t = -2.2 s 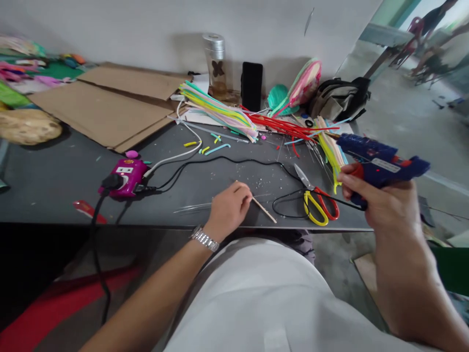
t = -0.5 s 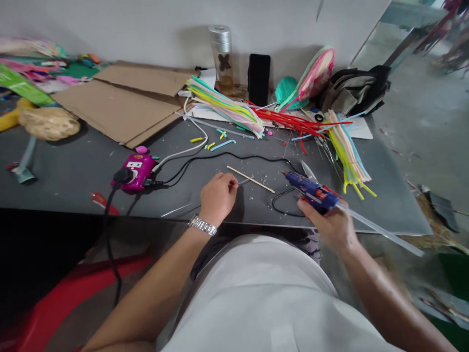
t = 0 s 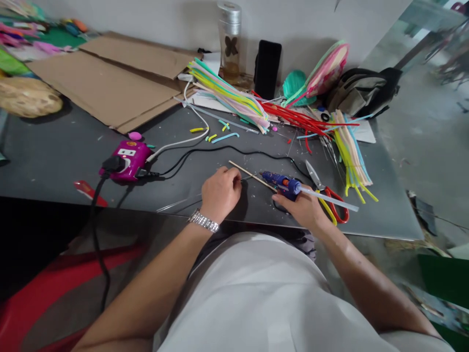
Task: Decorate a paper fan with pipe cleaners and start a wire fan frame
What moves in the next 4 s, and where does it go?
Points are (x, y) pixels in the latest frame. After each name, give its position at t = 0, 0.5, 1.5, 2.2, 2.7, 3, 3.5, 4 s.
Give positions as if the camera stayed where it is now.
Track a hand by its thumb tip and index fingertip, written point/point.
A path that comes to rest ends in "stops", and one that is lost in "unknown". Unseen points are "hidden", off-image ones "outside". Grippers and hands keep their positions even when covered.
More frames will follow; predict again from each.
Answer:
blue hot glue gun: (283, 185) (280, 185) (289, 173) (288, 171) (285, 175) (277, 179) stops
right hand: (273, 195)/(278, 196) (271, 191)/(277, 196) (271, 186)/(275, 186) (269, 182)/(273, 183) (267, 186)/(274, 188) (267, 192)/(277, 196) stops

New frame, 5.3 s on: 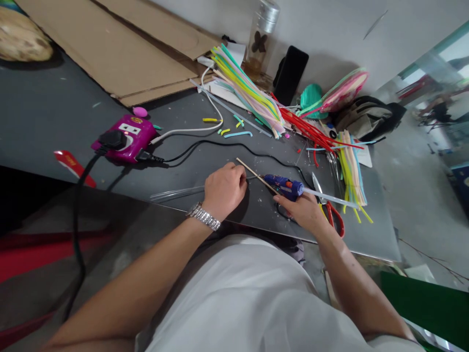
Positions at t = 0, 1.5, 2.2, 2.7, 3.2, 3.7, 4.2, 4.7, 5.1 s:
blue hot glue gun: (285, 187) (314, 186) (316, 186) (316, 186) (316, 186) (316, 187) (318, 187) (310, 187) (319, 185)
bunch of thin metal wires: (248, 179) (258, 169) (260, 170) (263, 170) (264, 171) (264, 172) (262, 171) (256, 172) (247, 176)
left hand: (241, 180)/(242, 182) (250, 171)/(252, 176) (258, 174)/(253, 181) (263, 174)/(256, 182) (263, 175)/(257, 182) (261, 177)/(257, 183) (259, 175)/(256, 181) (250, 175)/(247, 181) (239, 177)/(241, 180)
right hand: (274, 196)/(286, 206) (296, 196)/(297, 200) (295, 197)/(296, 201) (297, 196)/(296, 201) (298, 195)/(298, 200) (296, 196)/(296, 200) (297, 197)/(297, 201) (292, 197)/(293, 199) (300, 194)/(299, 196)

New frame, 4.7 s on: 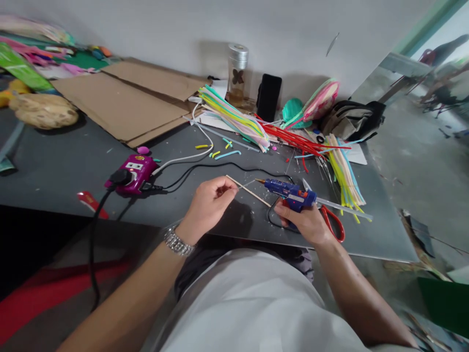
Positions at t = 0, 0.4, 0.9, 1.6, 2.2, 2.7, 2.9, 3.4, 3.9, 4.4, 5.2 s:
blue hot glue gun: (292, 194) (302, 190) (304, 192) (302, 191) (302, 193) (321, 189) (323, 194) (279, 204) (288, 194) (294, 182) (305, 179)
bunch of thin metal wires: (241, 187) (239, 191) (241, 190) (241, 191) (241, 191) (241, 192) (241, 191) (241, 191) (241, 193) (250, 183) (272, 189)
left hand: (235, 190)/(235, 196) (231, 193)/(234, 195) (230, 193)/(236, 193) (231, 194)/(236, 194) (231, 196)/(237, 196) (232, 194)/(237, 194) (233, 193)/(236, 194) (231, 194)/(237, 194) (232, 195)/(238, 195) (245, 185)/(246, 188) (273, 194)/(268, 198)
right hand: (274, 205)/(280, 208) (284, 202)/(287, 203) (286, 201)/(289, 203) (285, 202)/(289, 204) (285, 203)/(288, 205) (306, 197)/(309, 196) (311, 204)/(315, 201) (281, 211)/(281, 205) (274, 201)/(279, 203) (268, 185)/(275, 185) (276, 186)/(280, 184)

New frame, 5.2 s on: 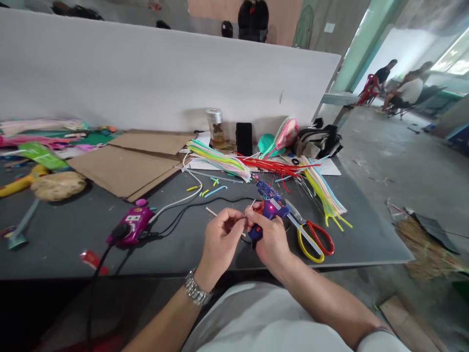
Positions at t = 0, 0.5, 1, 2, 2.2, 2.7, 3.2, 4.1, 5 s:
left hand: (248, 219)/(246, 224) (248, 223)/(241, 227) (248, 224)/(242, 230) (246, 220)/(242, 232) (246, 221)/(241, 233) (244, 220)/(241, 232) (242, 222)/(241, 230) (236, 222)/(236, 229) (238, 219)/(237, 227)

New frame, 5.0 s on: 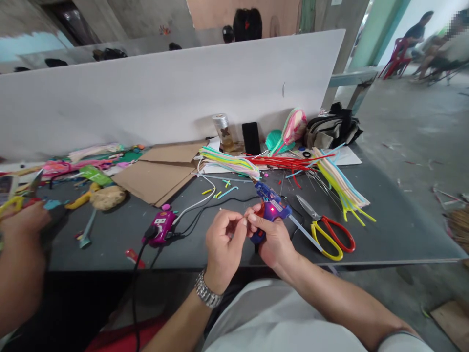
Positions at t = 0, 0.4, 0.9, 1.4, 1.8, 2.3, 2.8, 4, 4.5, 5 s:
blue hot glue gun: (271, 203) (272, 202) (276, 200) (280, 197) (274, 198) (274, 199) (275, 200) (280, 220) (267, 229) (268, 228)
bunch of thin metal wires: (245, 217) (247, 216) (249, 213) (247, 227) (246, 232) (247, 234) (247, 228) (230, 211) stops
left hand: (243, 219)/(243, 226) (246, 217)/(244, 224) (251, 217)/(250, 224) (248, 230)/(246, 237) (248, 238)/(243, 246) (249, 240)/(242, 248) (250, 236)/(244, 245) (231, 214)/(229, 223) stops
right hand: (248, 216)/(256, 212) (249, 215)/(256, 212) (251, 213)/(259, 208) (255, 209)/(266, 203) (252, 210)/(263, 204) (252, 212)/(263, 205) (252, 210)/(262, 204) (259, 226)/(264, 236) (246, 236)/(260, 250) (247, 235)/(262, 252)

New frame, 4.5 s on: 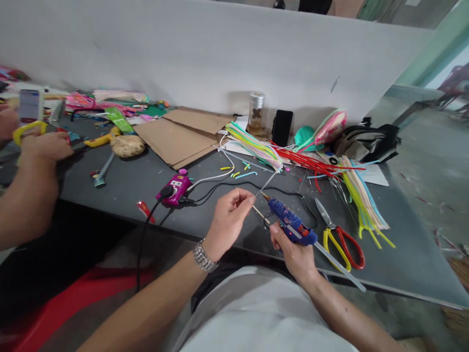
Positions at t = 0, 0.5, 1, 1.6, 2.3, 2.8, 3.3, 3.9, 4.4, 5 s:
blue hot glue gun: (292, 223) (292, 223) (289, 224) (288, 223) (293, 216) (292, 216) (291, 220) (291, 219) (292, 216) (302, 205)
bunch of thin metal wires: (257, 194) (258, 195) (257, 195) (257, 195) (257, 194) (257, 195) (255, 193) (254, 192) (255, 193) (267, 203)
left hand: (257, 198)/(252, 206) (260, 198)/(254, 205) (257, 198)/(253, 204) (256, 197)/(253, 205) (260, 201)/(249, 211) (260, 202)/(249, 212) (258, 196)/(251, 204) (256, 197)/(250, 202) (258, 197)/(251, 204) (270, 208)/(261, 216)
right hand: (270, 223)/(277, 241) (271, 223)/(278, 243) (269, 225)/(275, 239) (269, 224)/(276, 238) (274, 223)/(282, 243) (273, 222)/(281, 242) (270, 223)/(277, 244) (270, 222)/(276, 241) (272, 219)/(277, 235) (281, 213)/(286, 209)

